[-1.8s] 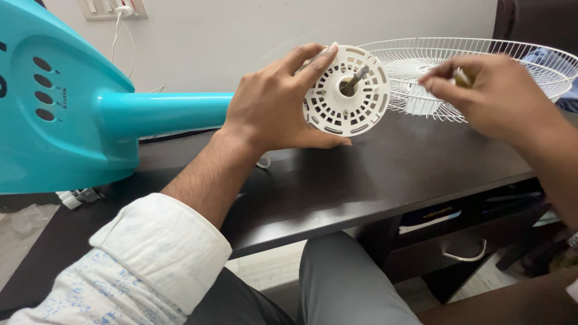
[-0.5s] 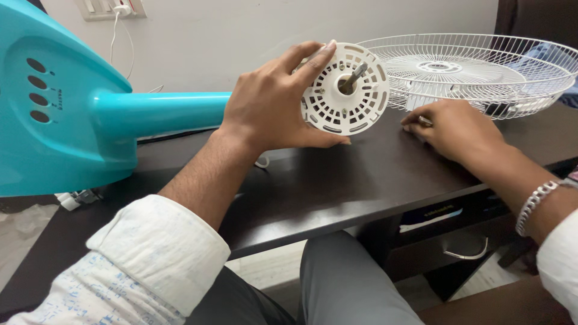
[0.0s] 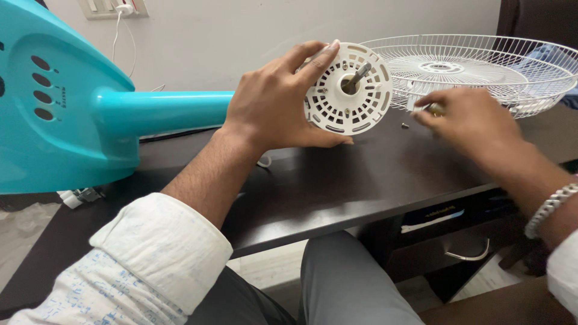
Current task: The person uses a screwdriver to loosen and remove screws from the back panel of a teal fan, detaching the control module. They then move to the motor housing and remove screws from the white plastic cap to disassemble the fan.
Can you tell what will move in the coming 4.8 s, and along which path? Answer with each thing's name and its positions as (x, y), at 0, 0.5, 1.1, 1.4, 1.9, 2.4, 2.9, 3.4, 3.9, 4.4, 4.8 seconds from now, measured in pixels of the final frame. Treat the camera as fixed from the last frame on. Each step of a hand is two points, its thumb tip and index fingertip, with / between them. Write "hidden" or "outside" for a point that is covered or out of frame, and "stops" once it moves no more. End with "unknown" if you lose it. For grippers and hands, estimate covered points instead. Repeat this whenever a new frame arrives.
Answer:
yellow screwdriver: (435, 110) (507, 52) (414, 118) (408, 118) (406, 117) (390, 88) (387, 97) (381, 96) (365, 98) (364, 99) (377, 90)
right hand: (419, 118)/(421, 109) (529, 5)/(483, 42) (395, 116)/(411, 104) (392, 124)/(404, 105) (384, 125)/(397, 104) (359, 102)/(389, 51) (358, 103)/(368, 48) (369, 97)/(375, 67) (366, 94)/(360, 76) (349, 108)/(358, 75) (360, 99)/(370, 66)

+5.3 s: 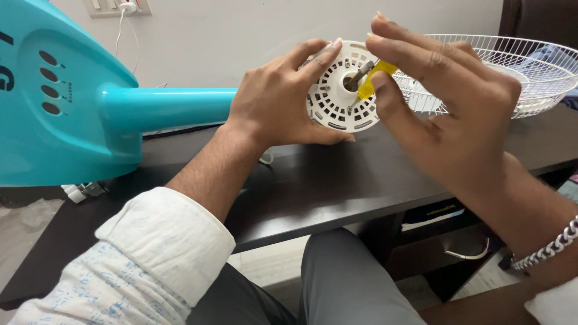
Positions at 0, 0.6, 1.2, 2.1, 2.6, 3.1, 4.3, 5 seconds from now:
yellow screwdriver: (377, 78) (374, 77) (367, 71) (369, 66) (370, 69) (384, 74) (371, 68) (384, 66)
right hand: (371, 75)/(377, 42) (380, 61)/(386, 35) (369, 64)/(370, 25) (377, 50)/(372, 21) (351, 85)/(358, 35) (357, 79)/(356, 34) (354, 80)/(357, 40) (367, 81)/(383, 8)

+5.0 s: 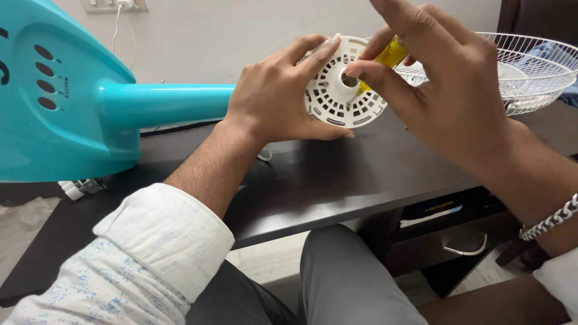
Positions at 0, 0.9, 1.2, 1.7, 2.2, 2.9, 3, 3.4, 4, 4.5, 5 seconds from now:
yellow screwdriver: (384, 63) (383, 65) (379, 70) (381, 62) (378, 67) (382, 68) (384, 67) (379, 61) (385, 72) (462, 50) (396, 87)
right hand: (368, 79)/(383, 5) (369, 78)/(386, 10) (375, 67)/(380, 40) (357, 72)/(371, 17) (373, 57)/(370, 29) (368, 73)/(375, 49) (361, 73)/(370, 45) (363, 68)/(370, 9) (360, 84)/(382, 27) (415, 48)/(426, 42) (358, 107)/(364, 88)

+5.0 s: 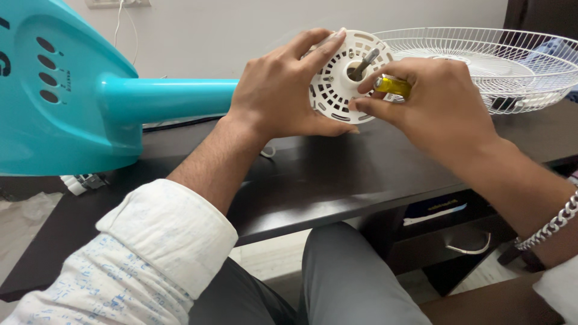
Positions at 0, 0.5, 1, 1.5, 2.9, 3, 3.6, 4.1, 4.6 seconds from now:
yellow screwdriver: (395, 86) (389, 87) (393, 85) (404, 96) (405, 68) (405, 68) (467, 52) (429, 38) (423, 44)
left hand: (353, 129)/(337, 34) (353, 128)/(339, 32) (353, 129)/(338, 35) (352, 129)/(340, 30) (359, 88)/(324, 33) (358, 87)/(324, 31) (358, 104)/(334, 31) (360, 111)/(341, 31) (364, 113)/(341, 31)
right hand: (356, 106)/(363, 86) (362, 106)/(369, 95) (364, 94)/(372, 86) (361, 144)/(390, 41) (356, 91)/(374, 31) (357, 93)/(374, 30) outside/(457, 28) (457, 15)/(437, 40) (443, 22)/(431, 47)

